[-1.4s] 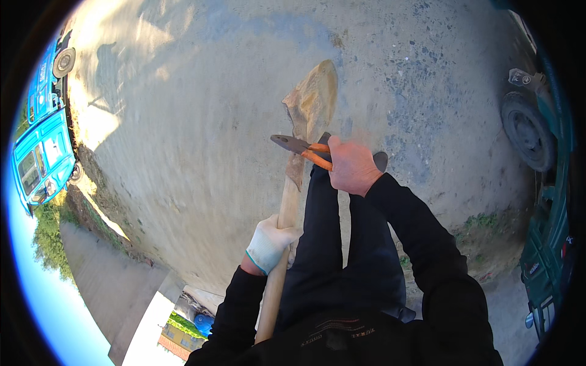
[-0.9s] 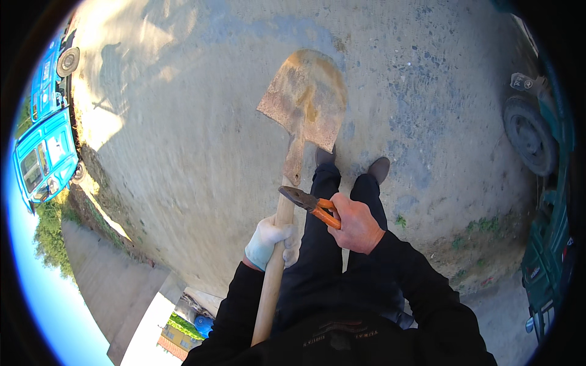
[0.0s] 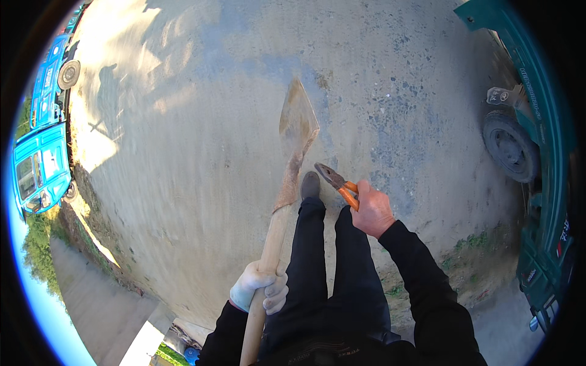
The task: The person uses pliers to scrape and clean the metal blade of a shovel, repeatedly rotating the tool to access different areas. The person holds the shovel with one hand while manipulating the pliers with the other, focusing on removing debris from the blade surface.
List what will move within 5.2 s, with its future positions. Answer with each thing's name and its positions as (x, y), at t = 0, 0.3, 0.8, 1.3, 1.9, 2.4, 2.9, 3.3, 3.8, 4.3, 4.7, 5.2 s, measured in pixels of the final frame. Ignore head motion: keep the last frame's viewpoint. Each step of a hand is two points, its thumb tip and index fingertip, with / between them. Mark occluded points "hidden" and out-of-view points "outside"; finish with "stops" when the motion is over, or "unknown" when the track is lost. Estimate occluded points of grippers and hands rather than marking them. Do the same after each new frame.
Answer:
rusty shovel with wooden handle: (280, 217) (275, 223) (276, 225) (271, 227) (283, 216) (287, 221) (285, 225) (288, 223) (280, 225) (275, 231) (294, 211) (300, 228)
orange-handled pliers: (343, 187) (308, 233) (340, 159) (332, 207) (310, 198) (288, 201) (311, 174) (298, 187) (307, 181) (328, 220) (345, 219) (323, 222)
left hand: (272, 276)/(281, 271) (271, 276)/(278, 273) (263, 273)/(274, 272) (275, 272)/(272, 271) (285, 274)/(281, 270) (290, 281)/(282, 278) (288, 281)/(280, 278) (288, 279)/(282, 277) (279, 280)/(276, 279) (262, 287)/(276, 284) (292, 256)/(289, 254) (295, 270)/(290, 271)
right hand: (352, 202)/(354, 192) (333, 209)/(336, 200) (343, 191)/(349, 180) (340, 225)/(347, 215) (329, 216)/(335, 202) (315, 208)/(317, 195) (320, 202)/(324, 190) (319, 206)/(324, 193) (325, 200)/(330, 186) (334, 237)/(340, 227) (344, 240)/(352, 233) (344, 232)/(347, 222)

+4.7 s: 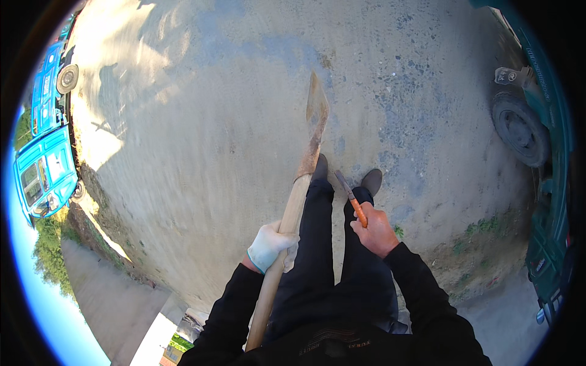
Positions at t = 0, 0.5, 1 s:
rusty shovel with wooden handle: (299, 192) (305, 210) (291, 214)
orange-handled pliers: (353, 200) (330, 203) (364, 188)
left hand: (298, 240)/(295, 237) (301, 255)/(296, 255) (291, 266)/(287, 263)
right hand: (353, 222)/(361, 215) (352, 213)/(355, 202) (378, 206)/(385, 195)

